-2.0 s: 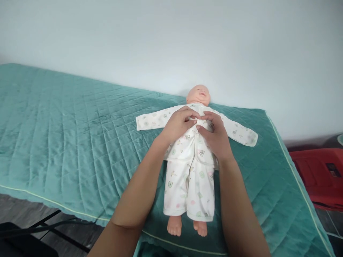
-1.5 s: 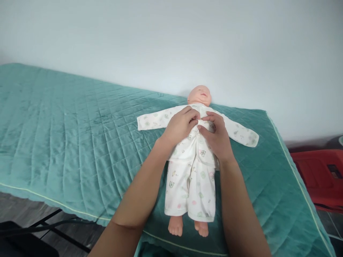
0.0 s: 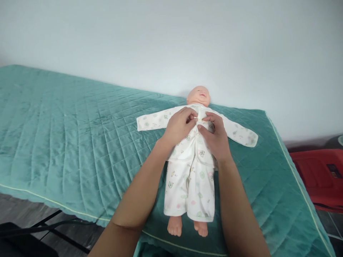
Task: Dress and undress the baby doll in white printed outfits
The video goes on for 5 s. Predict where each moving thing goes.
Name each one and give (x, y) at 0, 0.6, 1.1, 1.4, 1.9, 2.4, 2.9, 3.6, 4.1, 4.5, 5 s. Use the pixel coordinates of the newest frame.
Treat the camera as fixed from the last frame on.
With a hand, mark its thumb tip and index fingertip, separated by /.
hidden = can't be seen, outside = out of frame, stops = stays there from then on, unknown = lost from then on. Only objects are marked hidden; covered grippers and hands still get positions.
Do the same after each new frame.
left hand: (194, 120)/(197, 119) (193, 117)/(198, 113) (193, 117)/(200, 116) (195, 116)/(203, 107) (200, 117)/(202, 108) (197, 117)/(202, 109) (196, 116)/(202, 113) (196, 118)/(201, 118) (196, 117)/(201, 111) (198, 117)/(202, 108) (197, 117)/(202, 109)
right hand: (200, 127)/(204, 121) (202, 127)/(203, 119) (203, 126)/(202, 122) (200, 126)/(204, 114) (199, 123)/(202, 112) (200, 115)/(199, 110) (196, 121)/(200, 110) (200, 121)/(201, 112) (203, 119)/(198, 114) (203, 119)/(202, 111) (202, 116)/(200, 110)

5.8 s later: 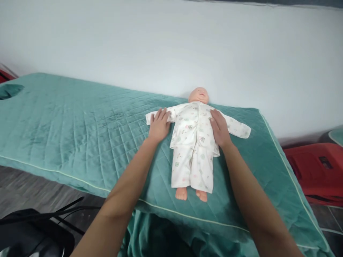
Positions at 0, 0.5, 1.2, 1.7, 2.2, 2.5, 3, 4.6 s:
left hand: (170, 121)/(171, 112) (149, 123)/(152, 114) (144, 124)/(146, 116) (171, 184)/(173, 173) (171, 189)/(173, 188) (169, 191)/(171, 188) (192, 190)/(197, 182) outside
right hand: (211, 120)/(210, 112) (238, 137)/(244, 130) (238, 138)/(244, 132) (216, 191)/(219, 174) (192, 189)/(188, 191) (195, 197)/(191, 195) (208, 193)/(209, 186) outside

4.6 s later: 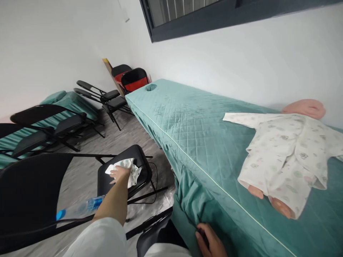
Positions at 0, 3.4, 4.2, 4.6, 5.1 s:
white garment with teal prints: (124, 171) outside stops
left hand: (132, 165)/(121, 165) (222, 253)/(227, 251) unknown
right hand: (197, 233)/(195, 231) outside unknown

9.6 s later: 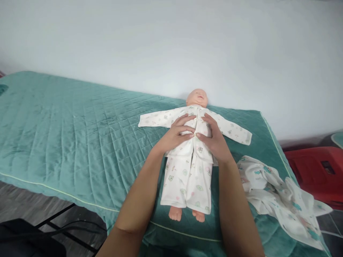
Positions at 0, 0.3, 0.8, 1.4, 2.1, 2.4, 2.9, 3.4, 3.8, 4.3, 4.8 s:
baby doll: (193, 143) (193, 143) (193, 143) (193, 143) (193, 143) (193, 143) (193, 143) (194, 143) (193, 144) (196, 143) (205, 146)
white printed baby shirt: (194, 133) (194, 133) (196, 132) (195, 131) (193, 130) (194, 132) (194, 130) (195, 130) (194, 131) (170, 137) (175, 134)
left hand: (194, 136)/(197, 135) (196, 137)/(197, 135) (196, 134)/(198, 134) (193, 130)/(193, 132) (166, 118)/(166, 118) (162, 118)/(163, 113) (172, 113)/(174, 109) (163, 114)/(165, 110) (165, 113)/(165, 113) (163, 113)/(165, 111) (157, 118)/(162, 112)
right hand: (197, 134)/(202, 119) (196, 133)/(202, 118) (201, 128)/(203, 121) (207, 127)/(211, 129) (217, 127)/(219, 127) (232, 127)/(238, 123) (216, 119)/(211, 111) (223, 117)/(217, 113) (172, 118)/(169, 115) (167, 120)/(168, 116) (179, 114)/(180, 110)

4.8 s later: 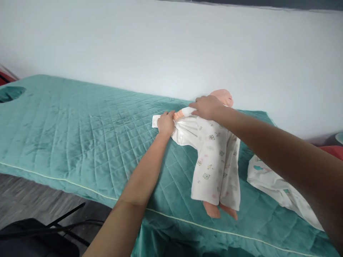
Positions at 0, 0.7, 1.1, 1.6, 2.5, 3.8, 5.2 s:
baby doll: (219, 143) (214, 142) (206, 142) (202, 142) (197, 143) (193, 144) (198, 140)
white printed baby shirt: (185, 133) (183, 133) (181, 133) (228, 137) stops
white printed baby pants: (217, 161) (217, 161) (217, 161) (217, 161) (217, 161) (217, 161) (205, 159)
right hand: (193, 113)/(193, 110) (202, 103)/(197, 103) (228, 118)/(224, 113) (233, 118)/(231, 118) (234, 120)/(232, 121) (249, 117)/(249, 115) (200, 124)/(202, 109)

